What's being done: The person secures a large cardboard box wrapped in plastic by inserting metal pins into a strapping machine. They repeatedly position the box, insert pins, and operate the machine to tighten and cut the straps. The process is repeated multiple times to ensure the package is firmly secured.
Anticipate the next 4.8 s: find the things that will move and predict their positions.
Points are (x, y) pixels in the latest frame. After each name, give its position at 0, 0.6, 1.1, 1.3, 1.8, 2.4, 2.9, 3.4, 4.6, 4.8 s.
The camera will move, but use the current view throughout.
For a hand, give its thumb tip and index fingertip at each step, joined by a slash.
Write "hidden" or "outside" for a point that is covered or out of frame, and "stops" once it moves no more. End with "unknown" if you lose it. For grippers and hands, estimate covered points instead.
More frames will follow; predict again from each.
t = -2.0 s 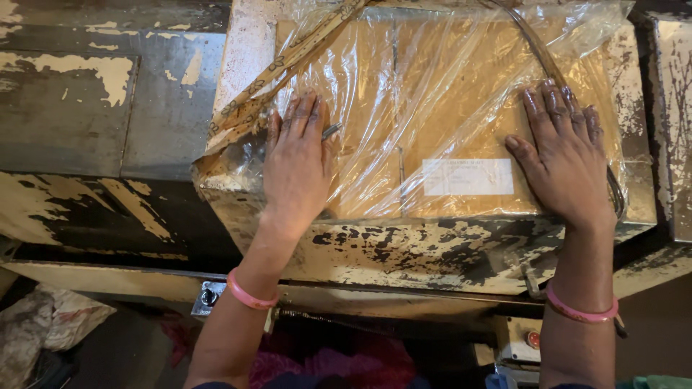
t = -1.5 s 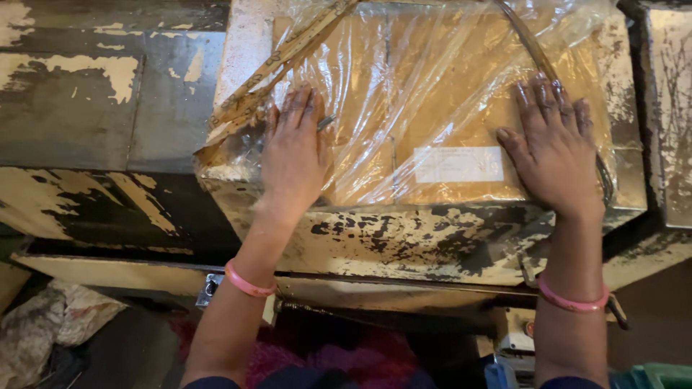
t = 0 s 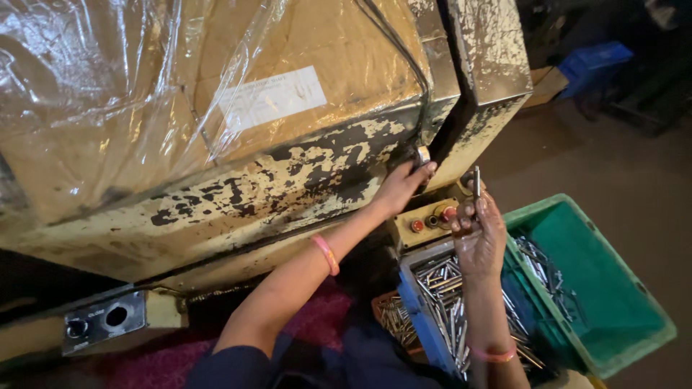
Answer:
sliding machine door topped with plastic-wrapped cardboard: (216, 103) (125, 103) outside outside outside outside outside outside stops
steel pin: (477, 186) (495, 200) (326, 172) (261, 133) (227, 56) (233, 58) (212, 48) hidden hidden hidden
steel pin: hidden hidden hidden (192, 40) (192, 40) (212, 42) hidden hidden hidden hidden
black rotary selector knob: (76, 328) (76, 328) (76, 328) (76, 328) (76, 328) (76, 328) (76, 328) (87, 337) (97, 350) (95, 346)
left hand: (433, 166)/(427, 179) (384, 163)/(380, 178) (194, 219)/(194, 241) (174, 232)/(176, 254) (196, 253)/(201, 265) (188, 268)/(192, 270) (187, 275)/(192, 277) (108, 328)/(83, 330) (108, 355)/(103, 351) (105, 342)/(95, 346)
right hand: (483, 199)/(473, 182) (519, 196)/(510, 195) (355, 163)/(344, 162) (287, 132)/(279, 127) (218, 42)/(219, 34) (251, 33)/(235, 34) (224, 22)/(220, 38) (224, 22)/(222, 34) (199, 39)/(204, 60) (198, 36)/(206, 58)

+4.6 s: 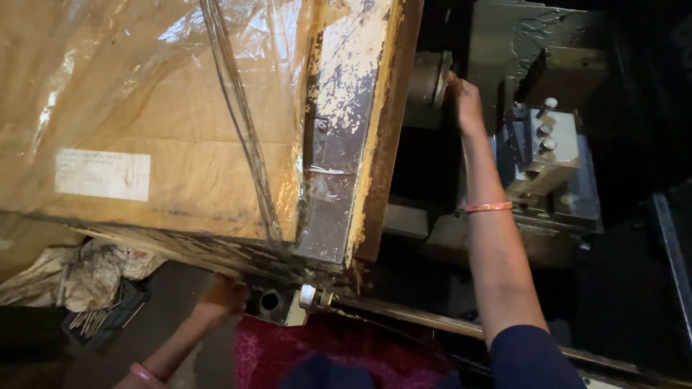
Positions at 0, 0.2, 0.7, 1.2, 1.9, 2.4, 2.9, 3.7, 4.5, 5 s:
sliding machine door topped with plastic-wrapped cardboard: (135, 130) (135, 130) (135, 130) (100, 133) (449, 279) (519, 315) (464, 286) (510, 181) stops
steel pin: hidden hidden (450, 165) (522, 251) outside hidden hidden hidden hidden hidden
steel pin: hidden hidden hidden hidden hidden hidden outside (480, 357) (439, 250) (397, 140)
left hand: (244, 299)/(242, 292) (247, 290)/(240, 287) (315, 296)/(311, 269) (335, 269)/(307, 243) outside/(473, 316) outside/(628, 360) outside/(644, 381) (490, 372)/(499, 370) (385, 142)/(384, 115) (387, 169)/(374, 103)
right hand: (449, 68)/(441, 89) (450, 65)/(443, 87) (446, 133)/(427, 124) (499, 198)/(477, 172) outside outside outside outside outside (680, 181)/outside

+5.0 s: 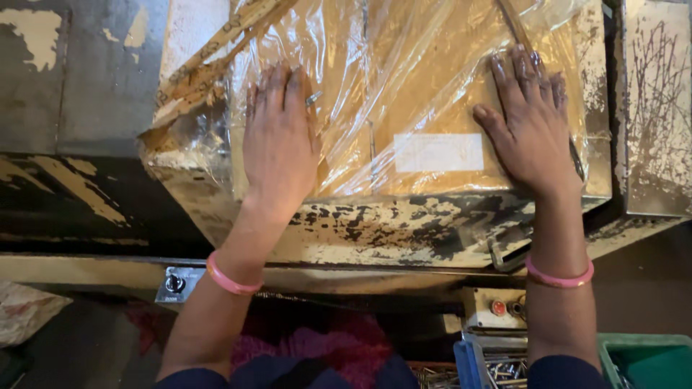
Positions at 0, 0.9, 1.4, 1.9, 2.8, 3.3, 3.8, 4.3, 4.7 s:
left hand: (307, 125)/(291, 70) (309, 121)/(294, 72) (307, 124)/(295, 71) (320, 113)/(317, 71) (316, 111)/(315, 72) stops

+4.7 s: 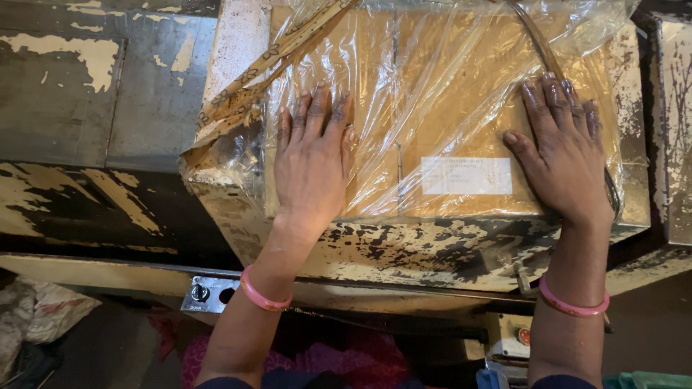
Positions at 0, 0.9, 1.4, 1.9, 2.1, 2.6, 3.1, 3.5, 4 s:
sliding machine door topped with plastic-wrapped cardboard: (419, 151) (419, 151) (419, 151) (419, 151) (419, 151) (419, 151) (408, 202) (363, 161) (178, 136)
steel pin: hidden hidden hidden hidden hidden (543, 287) (606, 333) (608, 328) (503, 258)
left hand: (345, 134)/(343, 97) (347, 132)/(342, 97) (339, 137)/(339, 97) (339, 145)/(336, 108) (346, 154)/(346, 130) (545, 297)/(554, 273) (535, 266)/(537, 281) (526, 252)/(528, 276) (326, 237)/(338, 261)
right hand: (504, 131)/(526, 82) (506, 132)/(528, 82) (506, 131)/(528, 82) (505, 137)/(529, 90) (506, 164)/(537, 115) (516, 292)/(514, 277) (619, 333)/(597, 324) (623, 329)/(602, 316) (508, 261)/(497, 252)

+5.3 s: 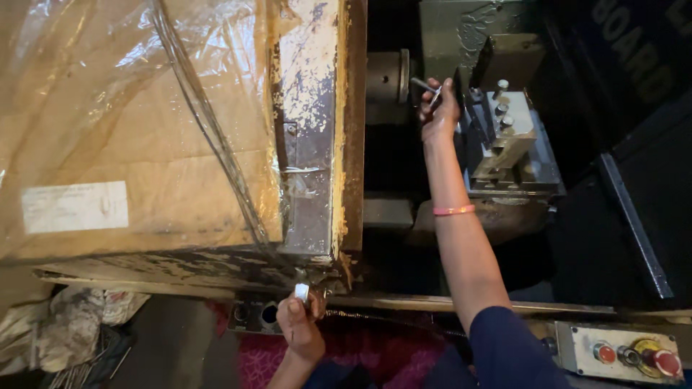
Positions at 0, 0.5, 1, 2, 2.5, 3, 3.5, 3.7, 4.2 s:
sliding machine door topped with plastic-wrapped cardboard: (108, 151) (124, 189) (124, 189) (124, 189) (124, 189) (79, 191) (182, 191) (349, 237) (536, 282)
steel pin: (424, 85) hidden hidden hidden (391, 119) (416, 152) (488, 216) (531, 260) outside
steel pin: (436, 96) (416, 78) hidden hidden hidden (415, 75) hidden hidden hidden
left hand: (292, 301)/(314, 312) (292, 313)/(302, 306) (253, 313)/(239, 308) (247, 328)/(243, 323) (247, 307)/(233, 306) (324, 289)/(296, 267) (374, 297)/(333, 272) (444, 333)/(405, 286) (578, 374)/(553, 305)
right hand: (453, 72)/(435, 75) (420, 58)/(419, 69) (416, 66)/(411, 62) (414, 70)/(402, 79) (407, 61)/(409, 86) (415, 159)/(397, 149) (485, 221)/(462, 201) (536, 272)/(515, 259) outside

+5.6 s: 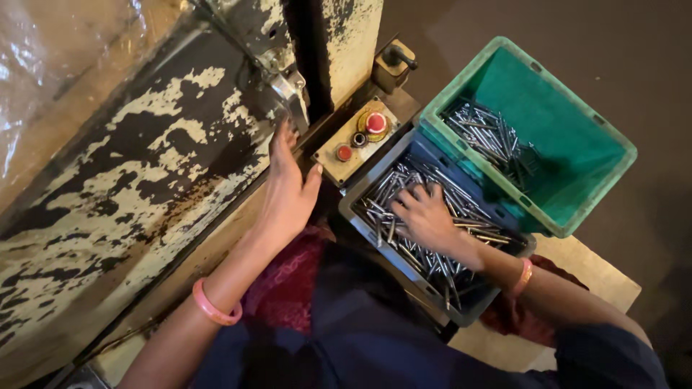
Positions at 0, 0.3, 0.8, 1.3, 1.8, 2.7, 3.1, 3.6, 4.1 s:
steel pin: hidden hidden hidden (402, 174) (342, 187) outside outside outside outside
left hand: (317, 167)/(282, 119) (317, 182)/(287, 134) (322, 203)/(313, 172) (395, 198)/(394, 175) (318, 184)/(326, 181) outside outside outside outside
right hand: (400, 232)/(395, 203) (393, 203)/(395, 183) (404, 188)/(399, 173) (414, 177)/(413, 156) (375, 185)/(361, 159) (270, 36)/outside outside outside outside

